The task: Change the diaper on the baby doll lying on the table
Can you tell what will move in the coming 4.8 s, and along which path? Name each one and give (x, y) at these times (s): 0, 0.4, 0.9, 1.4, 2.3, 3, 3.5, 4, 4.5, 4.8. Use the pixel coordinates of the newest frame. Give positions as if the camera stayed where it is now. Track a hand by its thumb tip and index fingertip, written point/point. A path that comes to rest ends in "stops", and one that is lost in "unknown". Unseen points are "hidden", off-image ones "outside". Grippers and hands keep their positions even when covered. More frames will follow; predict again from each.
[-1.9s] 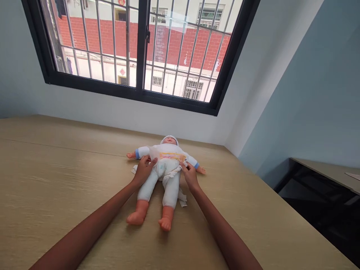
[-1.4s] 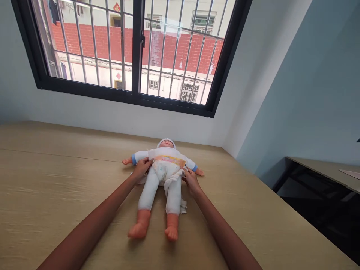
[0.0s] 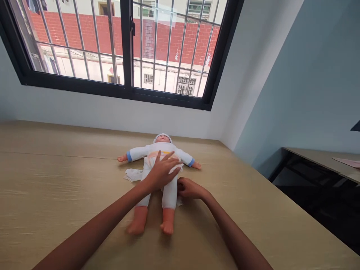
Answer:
left hand: (179, 168)/(183, 165) (178, 181)/(182, 184) (179, 182)/(183, 178) (181, 183)/(187, 170) (182, 184)/(183, 174) (182, 184)/(181, 179) (182, 184)/(182, 178) (177, 176)/(178, 165) (137, 173)/(135, 170) (135, 175)/(133, 173)
right hand: (172, 191)/(175, 192) (185, 171)/(186, 171) (190, 165)/(188, 165) (190, 163)/(188, 163) (190, 161)/(189, 162) (179, 152)/(180, 152) (173, 146)/(174, 144) (189, 135)/(188, 139) (130, 191)/(129, 193) (135, 187)/(139, 191)

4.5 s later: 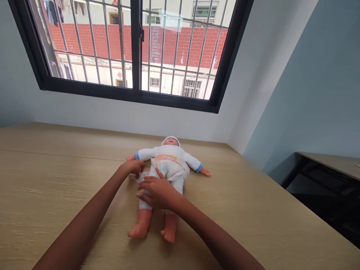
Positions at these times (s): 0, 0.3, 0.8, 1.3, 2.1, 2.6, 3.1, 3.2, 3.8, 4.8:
white diaper with orange waistband: (169, 167) (173, 168) (173, 167) (173, 167) (169, 165) (175, 167) (175, 168) (176, 168) (172, 168) (172, 168)
left hand: (144, 175)/(142, 172) (143, 177)/(141, 175) (142, 182)/(140, 181) (140, 177)/(138, 176) (155, 160)/(152, 162) (163, 158)/(161, 159) (170, 161)/(168, 161) (171, 163)/(169, 162) (175, 140)/(163, 154) (190, 164)/(159, 200)
right hand: (138, 194)/(137, 196) (143, 190)/(147, 194) (147, 188)/(149, 177) (145, 186)/(148, 182) (156, 169)/(159, 160) (147, 181)/(155, 168) (149, 181)/(151, 181) (146, 184)/(151, 183) (178, 148)/(178, 148) (181, 176)/(183, 183)

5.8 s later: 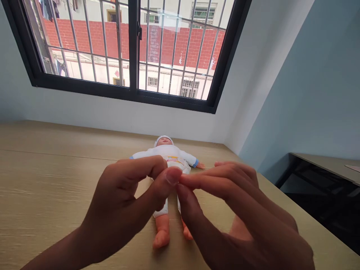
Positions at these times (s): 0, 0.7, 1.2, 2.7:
white diaper with orange waistband: (175, 164) (175, 164) (175, 164) (168, 168)
left hand: (174, 165)/(159, 202) (181, 175)/(170, 200) (187, 177)/(166, 213) (158, 158)/(156, 161)
right hand: (178, 180)/(178, 186) (184, 182)/(191, 201) (199, 188)/(194, 208) (181, 149)/(181, 153)

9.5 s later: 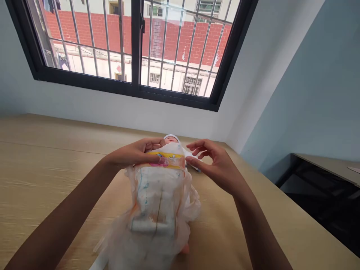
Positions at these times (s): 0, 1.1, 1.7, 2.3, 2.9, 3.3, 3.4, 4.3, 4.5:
white diaper with orange waistband: (156, 204) (159, 209) (161, 212) (164, 213) (167, 217) (166, 218) (166, 219) (169, 225) (168, 217)
left hand: (169, 162)/(162, 158) (176, 173)/(176, 165) (176, 175)/(179, 169) (172, 172)/(180, 156) (178, 177)/(184, 160) (180, 182)/(178, 171) (180, 182)/(175, 173) (177, 189)/(181, 180) (177, 180)/(181, 167)
right hand: (186, 159)/(187, 150) (181, 172)/(182, 173) (181, 173)/(180, 156) (186, 169)/(180, 159) (183, 167)/(183, 166) (182, 163)/(184, 166) (182, 163)/(184, 167) (183, 170)/(180, 160) (178, 196)/(173, 177)

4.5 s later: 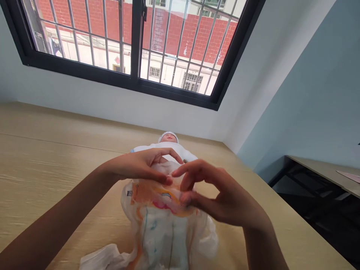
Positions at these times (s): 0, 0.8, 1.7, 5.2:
baby doll in white outfit: (168, 146) (168, 146) (168, 146) (127, 143)
white diaper with orange waistband: (166, 224) (162, 222) (185, 229) (163, 188)
left hand: (176, 182)/(181, 168) (169, 171)/(181, 158) (173, 180)/(184, 165) (125, 120)/(123, 121)
right hand: (178, 201)/(173, 180) (184, 191)/(179, 179) (192, 206)/(198, 206) (176, 224)/(158, 203)

